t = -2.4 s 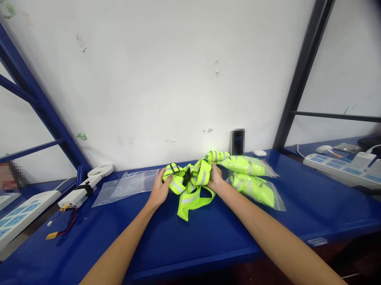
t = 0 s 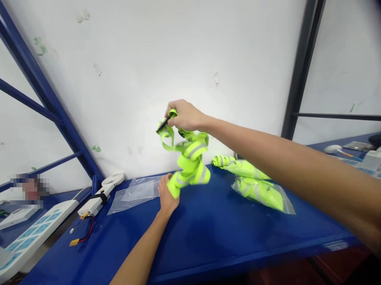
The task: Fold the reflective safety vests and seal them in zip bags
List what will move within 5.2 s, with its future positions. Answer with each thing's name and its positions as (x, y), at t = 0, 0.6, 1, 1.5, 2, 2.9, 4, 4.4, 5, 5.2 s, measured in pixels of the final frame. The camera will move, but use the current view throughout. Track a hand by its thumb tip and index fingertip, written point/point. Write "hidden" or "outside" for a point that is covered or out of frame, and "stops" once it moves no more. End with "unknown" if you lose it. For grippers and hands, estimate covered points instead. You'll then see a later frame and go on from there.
neon yellow reflective strap vest: (188, 157) (193, 168) (188, 167) (183, 174) (190, 164) (191, 195) (214, 216) (180, 177) (184, 185) (192, 191)
left hand: (176, 182)/(173, 176) (166, 179)/(165, 174) (184, 185)/(177, 171) (183, 181)/(174, 166) (174, 181)/(172, 175) (179, 189)/(190, 185) (207, 223)/(211, 217) (191, 187)/(194, 180) (194, 192)/(191, 168) (201, 203)/(196, 175)
right hand: (169, 104)/(169, 99) (178, 137)/(176, 133) (179, 132)/(181, 128) (173, 123)/(177, 127) (215, 124)/(215, 130) (173, 158)/(168, 144) (199, 180)/(197, 176) (190, 189)/(186, 184) (190, 186)/(185, 182) (199, 166)/(197, 171)

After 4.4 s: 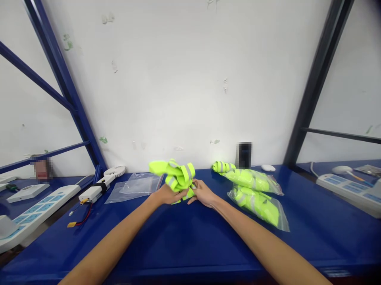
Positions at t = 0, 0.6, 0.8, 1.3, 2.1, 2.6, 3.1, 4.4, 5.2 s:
neon yellow reflective strap vest: (177, 177) (180, 185) (187, 192) (179, 187) (171, 177) (173, 181) (185, 184) (179, 206) (171, 186)
left hand: (186, 188)/(191, 182) (188, 193)/(189, 170) (195, 205)/(193, 177) (173, 186)/(181, 174) (163, 178)/(163, 166) unknown
right hand: (185, 190)/(182, 185) (186, 187)/(182, 183) (197, 168)/(194, 173) (194, 173)/(184, 177) (200, 169)/(196, 176) (184, 195)/(183, 174) (206, 168)/(206, 168) (173, 206)/(175, 212) (183, 208)/(174, 204)

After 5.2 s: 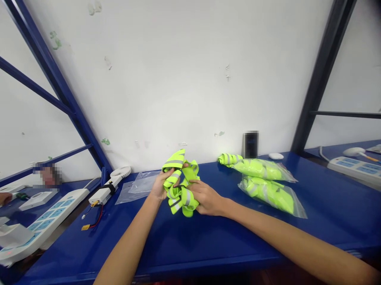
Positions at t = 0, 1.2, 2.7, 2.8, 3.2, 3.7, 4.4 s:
neon yellow reflective strap vest: (180, 182) (182, 175) (177, 179) (178, 183) (184, 172) (189, 183) (190, 183)
left hand: (176, 168)/(179, 168) (166, 169)/(169, 165) (174, 176)/(178, 167) (176, 181)/(183, 172) (172, 174)/(179, 158) (189, 186)/(200, 161) (191, 168)/(197, 151)
right hand: (195, 203)/(186, 200) (208, 168)/(211, 162) (200, 176)/(195, 167) (197, 180)/(194, 159) (204, 170)/(202, 164) (197, 183)/(192, 170) (194, 176)/(191, 169)

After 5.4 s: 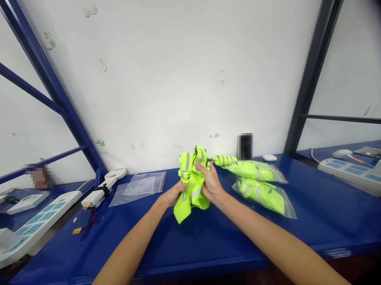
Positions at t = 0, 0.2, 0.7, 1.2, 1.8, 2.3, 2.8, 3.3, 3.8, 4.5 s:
neon yellow reflective strap vest: (192, 182) (203, 193) (184, 181) (181, 197) (180, 203) (184, 183) (193, 181) (197, 179) (190, 190) (189, 188)
left hand: (189, 186)/(197, 178) (202, 195)/(212, 190) (174, 176)/(178, 164) (181, 180)/(172, 159) (183, 181)/(187, 182) (168, 172)/(186, 176) (196, 185)/(197, 184) (192, 183)/(191, 182) (186, 181)/(179, 167) (181, 175)/(184, 169)
right hand: (196, 162)/(199, 158) (201, 160)/(205, 153) (199, 171)/(197, 159) (185, 197)/(179, 184) (179, 207)/(177, 186) (188, 181)/(188, 172) (198, 168)/(199, 166) (202, 166)/(202, 166) (190, 180)/(191, 178) (189, 178)/(190, 175)

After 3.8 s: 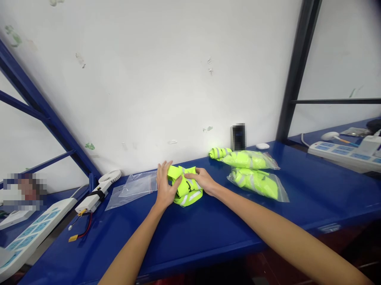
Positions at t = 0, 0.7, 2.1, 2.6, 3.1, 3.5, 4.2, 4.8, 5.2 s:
neon yellow reflective strap vest: (186, 185) (185, 184) (182, 181) (191, 175) (190, 178) (185, 179) (197, 170) (201, 174) (198, 174)
left hand: (182, 177)/(174, 164) (176, 172)/(179, 166) (187, 175)/(185, 172) (182, 179)/(183, 165) (194, 182)/(175, 161) (192, 182)/(189, 171) (204, 191)/(191, 169) (201, 202)/(203, 195) (190, 201)/(194, 194)
right hand: (185, 175)/(186, 173) (184, 173)/(185, 171) (186, 168)/(185, 167) (195, 165)/(195, 166) (192, 164)/(193, 165) (184, 173)/(185, 165) (200, 157)/(204, 158) (203, 158)/(206, 162) (198, 161)/(202, 162)

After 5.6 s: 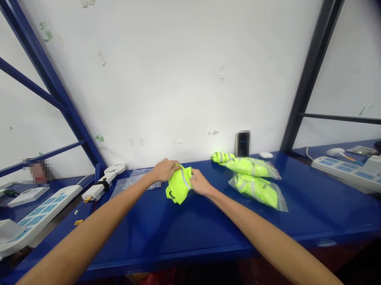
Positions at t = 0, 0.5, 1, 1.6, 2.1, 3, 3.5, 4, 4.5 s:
neon yellow reflective strap vest: (179, 184) (184, 184) (183, 188) (189, 182) (186, 180) (192, 168) (194, 168) (192, 173) (198, 170)
clear zip bag: (142, 178) (142, 178) (142, 178) (142, 178) (142, 178) (161, 177) (168, 178) (165, 179) (177, 174)
left hand: (182, 167)/(179, 173) (186, 168)/(190, 175) (182, 170)/(193, 183) (187, 170)/(185, 177) (179, 167)/(184, 175) (178, 175)/(179, 178) (185, 184)/(185, 182) (178, 171)/(181, 172) (189, 183)/(189, 166)
right hand: (185, 178)/(182, 179) (192, 171)/(196, 181) (183, 178)/(189, 186) (189, 169)/(189, 159) (181, 184)/(180, 168) (196, 164)/(198, 162) (195, 165)/(199, 164) (192, 169)/(196, 167) (197, 166)/(200, 164)

